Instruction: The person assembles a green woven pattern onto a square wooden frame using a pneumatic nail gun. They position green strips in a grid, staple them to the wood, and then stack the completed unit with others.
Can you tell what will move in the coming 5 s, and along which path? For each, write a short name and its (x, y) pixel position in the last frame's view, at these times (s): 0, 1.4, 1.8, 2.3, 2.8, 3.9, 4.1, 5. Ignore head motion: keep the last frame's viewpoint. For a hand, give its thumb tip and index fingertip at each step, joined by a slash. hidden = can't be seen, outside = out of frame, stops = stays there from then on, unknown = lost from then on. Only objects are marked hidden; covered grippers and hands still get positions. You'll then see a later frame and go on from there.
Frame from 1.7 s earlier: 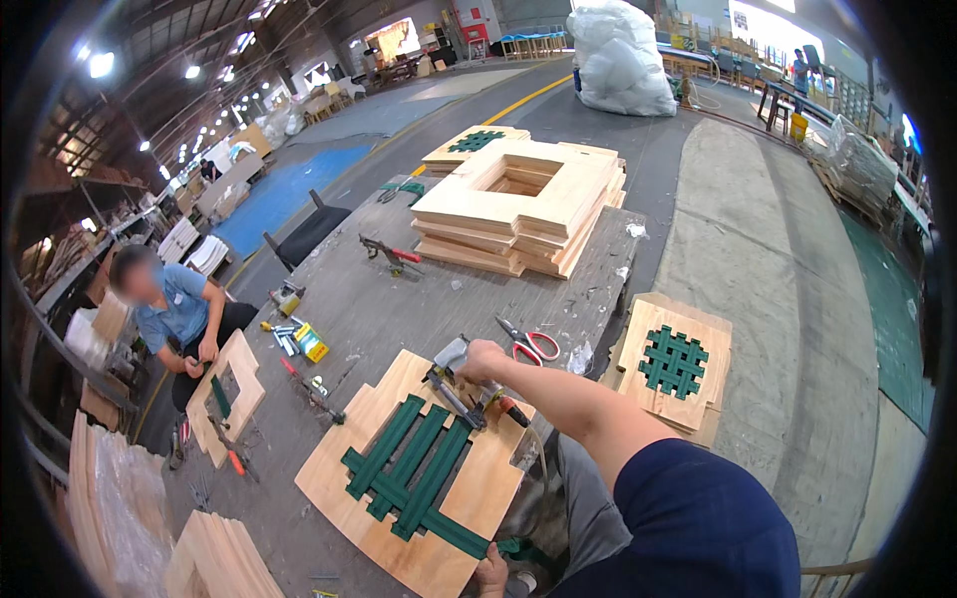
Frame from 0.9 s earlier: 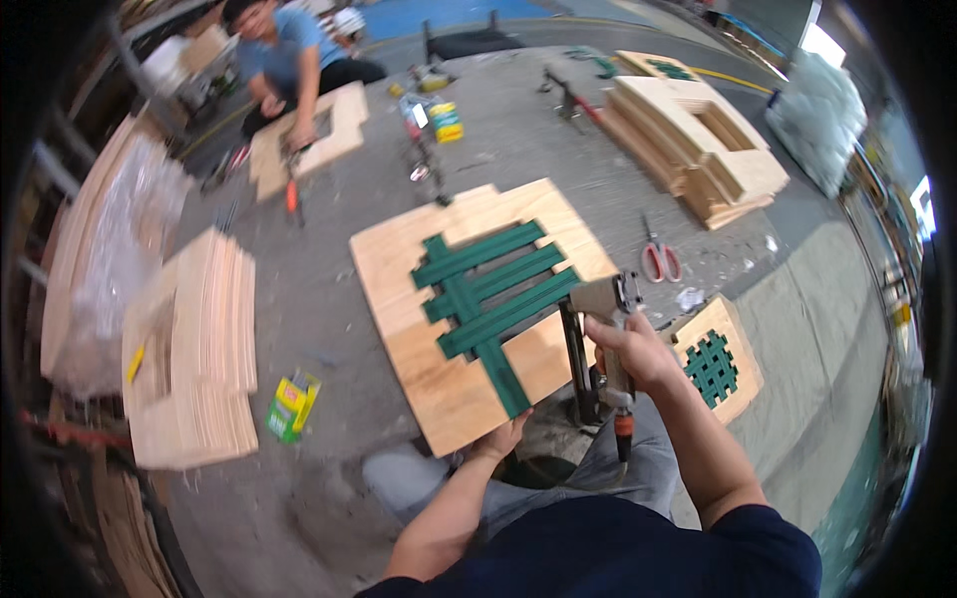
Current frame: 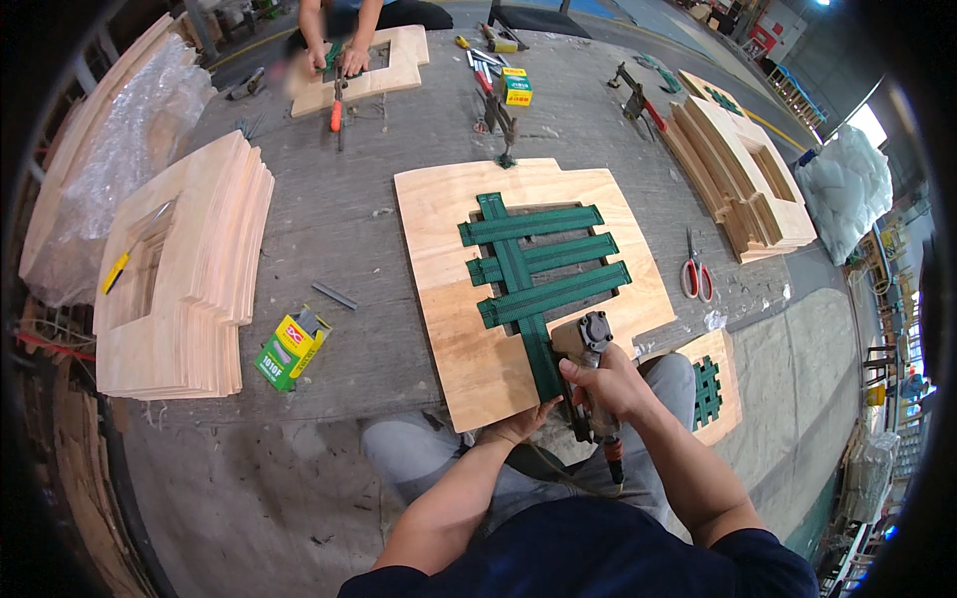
pneumatic staple gun: (586, 366) (637, 370) (615, 367) (593, 361) (582, 362) (664, 273) (655, 263) (712, 267)
red-handled scissors: (695, 272) (695, 272) (695, 272) (695, 272) (695, 272) (695, 272) (695, 272) (643, 337)
long green webbing strap: (546, 377) (545, 398) (507, 361) (505, 369) (504, 367) (530, 355) (520, 350) (505, 368)
left hand: (560, 395)/(549, 362) (556, 416)/(535, 424) (516, 272)/(530, 285) (518, 275)/(529, 288) (516, 274)/(528, 286) (535, 364)/(520, 371) (524, 364)/(506, 372) (494, 289)/(508, 306)
right hand: (562, 366)/(565, 364) (599, 354)/(599, 355) (573, 350)/(574, 364) (557, 355)/(562, 365) (547, 364)/(554, 363) (648, 231)/(641, 252) (648, 243)/(654, 264) (638, 350)/(638, 321)

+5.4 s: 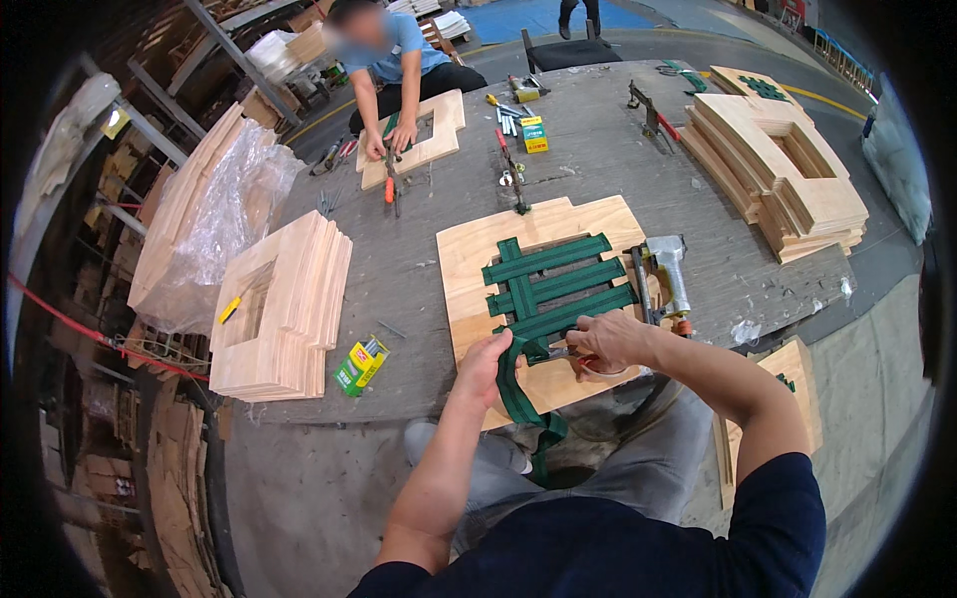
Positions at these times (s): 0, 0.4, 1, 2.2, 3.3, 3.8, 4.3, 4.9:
red-handled scissors: (580, 354) (572, 355) (734, 288) stops
long green webbing strap: (511, 386) (525, 383) (519, 433) (467, 404) (564, 361) (593, 366) (573, 347) (572, 320)
left hand: (507, 328)/(519, 340) (524, 333)/(533, 346) (500, 415)/(518, 431) (461, 407)/(450, 412) (554, 331)/(556, 316) (578, 308)/(570, 298) (570, 295)/(563, 295) (545, 263)/(552, 242)
right hand: (583, 375)/(580, 344) (576, 377)/(573, 350) (734, 296)/(742, 285) (628, 369)/(640, 340) (579, 416)/(576, 415) (622, 393)/(629, 374) (601, 304)/(570, 310) (580, 338)/(573, 337)

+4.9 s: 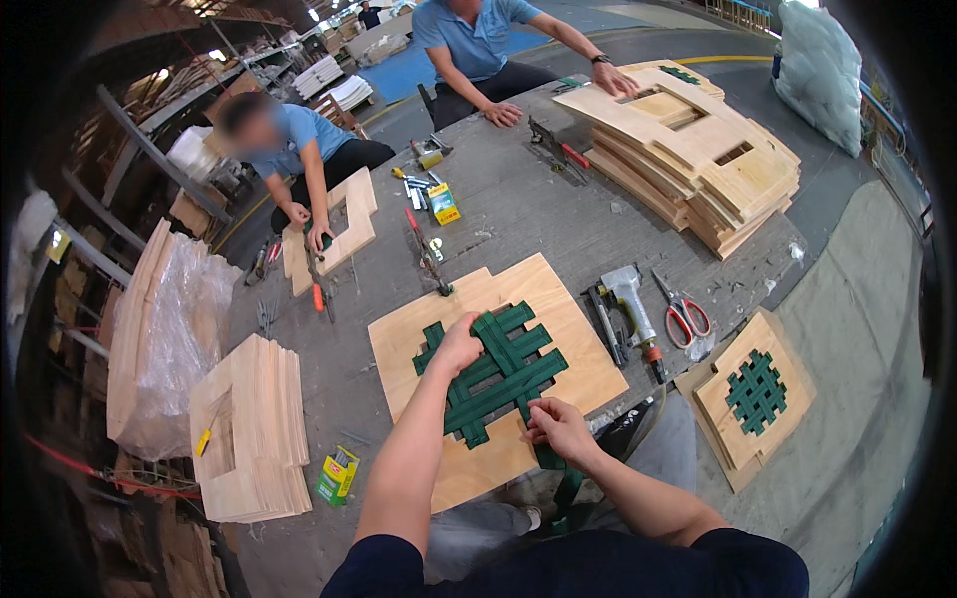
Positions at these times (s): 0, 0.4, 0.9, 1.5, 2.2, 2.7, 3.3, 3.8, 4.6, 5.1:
pneumatic staple gun: (628, 308) (628, 308) (628, 308) (628, 308) (628, 308) (628, 308) (628, 308) (628, 308) (626, 311) (582, 296)
long green webbing strap: (520, 389) (518, 371) (531, 401) (524, 381) (535, 375) (534, 376) (532, 378) (543, 388) stops
left hand: (481, 339)/(483, 316) (497, 333)/(492, 330) (495, 310)/(491, 312) (485, 296)/(480, 291) (491, 302)/(486, 301) (489, 304)/(489, 301) (485, 314)/(480, 302) (506, 326)/(493, 307) stops
right hand: (532, 407)/(526, 405) (521, 385)/(507, 392) (527, 302)/(494, 312) (511, 428)/(510, 421) (527, 439)/(524, 433) (502, 303)/(499, 294) (496, 305)/(497, 302) (498, 300)/(502, 295) (624, 309)/(640, 304) (570, 273)/(584, 275)

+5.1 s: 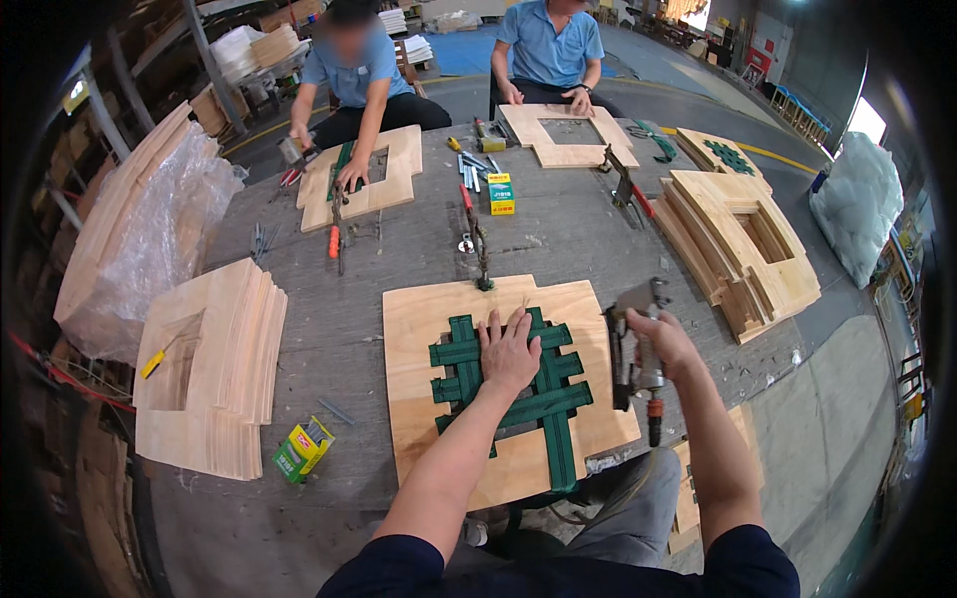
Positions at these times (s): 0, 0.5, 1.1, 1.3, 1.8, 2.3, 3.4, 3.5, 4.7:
pneumatic staple gun: (640, 341) (564, 322) (556, 323) (561, 323) (552, 326) (565, 324) (635, 336) stops
long green webbing strap: (555, 419) (558, 422) (558, 424) (564, 425) (559, 426) (560, 430) (564, 484) (565, 487) (567, 498)
left hand: (537, 336)/(526, 311) (536, 337)/(526, 313) (530, 337)/(524, 315) (530, 338)/(526, 318) (524, 338)/(519, 326) (519, 336)/(516, 327) (570, 501)/(570, 512) (573, 507)/(573, 517) (547, 475)/(575, 448)
right hand: (628, 313)/(634, 319) (541, 300)/(548, 303) (531, 306)/(538, 307) (532, 307)/(539, 308) (527, 314)/(536, 315) (535, 311)/(543, 308) (583, 440)/(566, 450) (577, 438)/(557, 450) (573, 526)/(569, 537)

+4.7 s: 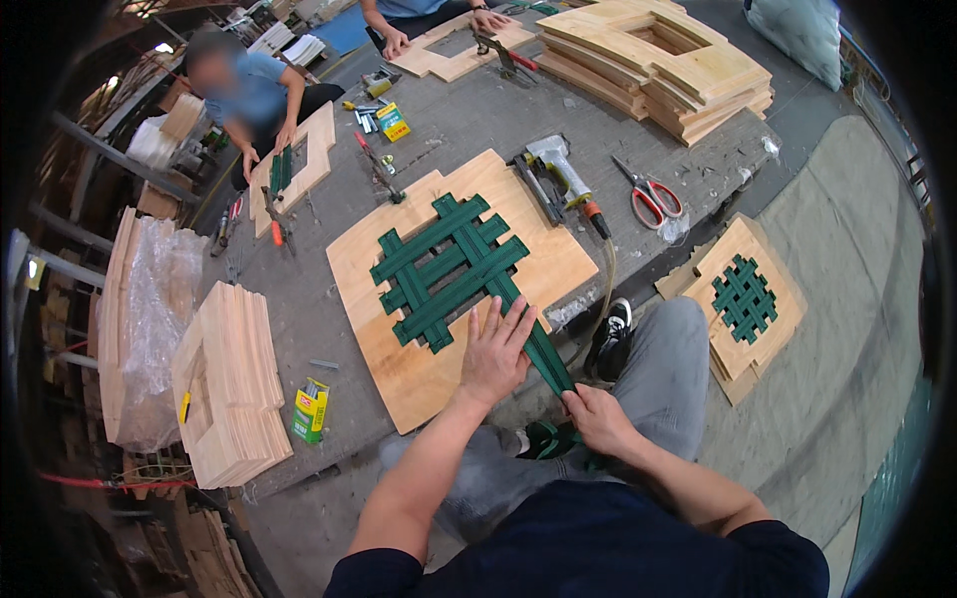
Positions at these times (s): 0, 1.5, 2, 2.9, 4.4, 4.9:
pneumatic staple gun: (558, 176) (558, 176) (558, 176) (562, 182) (558, 307) (540, 321)
long green webbing strap: (549, 363) (560, 343) (546, 333) (543, 329) (558, 324) (551, 313)
left hand: (522, 346)/(534, 307) (531, 352)/(540, 314) (553, 349)/(570, 353) (562, 346)/(557, 342) (572, 339)/(562, 328) (567, 345)/(557, 328)
right hand: (566, 393)/(571, 408) (576, 373)/(589, 372) (571, 380)/(576, 369) (562, 181)/(583, 175) (531, 313)/(546, 314) (516, 324)/(528, 327)

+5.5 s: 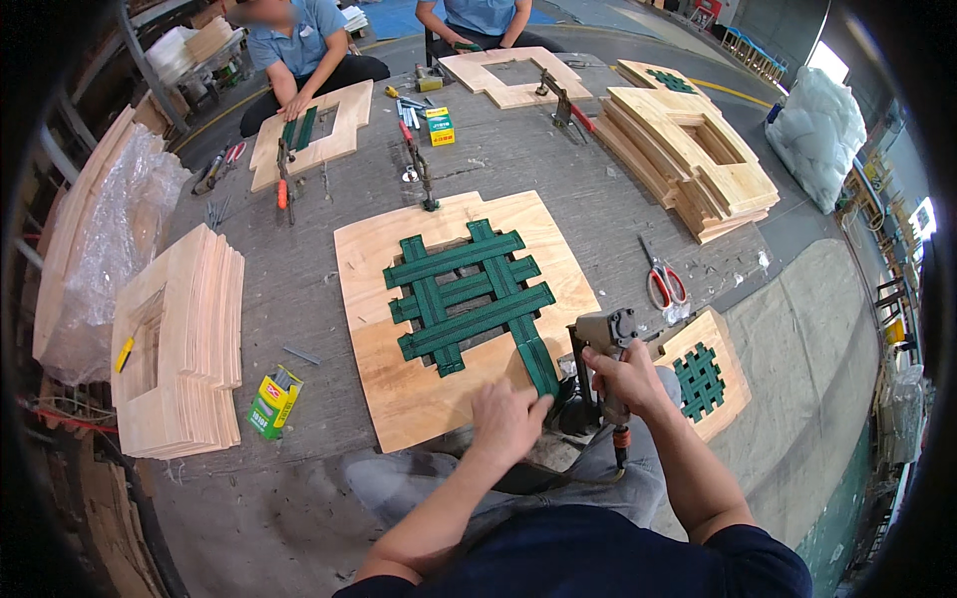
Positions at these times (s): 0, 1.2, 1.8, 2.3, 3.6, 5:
pneumatic staple gun: (606, 359) (553, 353) (601, 309) (616, 269) stops
red-handled scissors: (662, 278) (662, 278) (662, 278) (652, 274) (578, 328) (681, 280)
long green webbing strap: (538, 371) (514, 368) (511, 378) (524, 378) (505, 375) (484, 413)
left hand: (548, 398)/(535, 399) (507, 285)/(517, 292) (502, 301)/(519, 308) (524, 359)/(533, 370) (500, 306)/(505, 327) (466, 402)/(468, 371)
right hand: (584, 356)/(589, 363) (533, 361)/(539, 348) (581, 267)/(580, 278) (651, 285)/(656, 270) (567, 342)/(561, 321) (533, 452)/(526, 460)

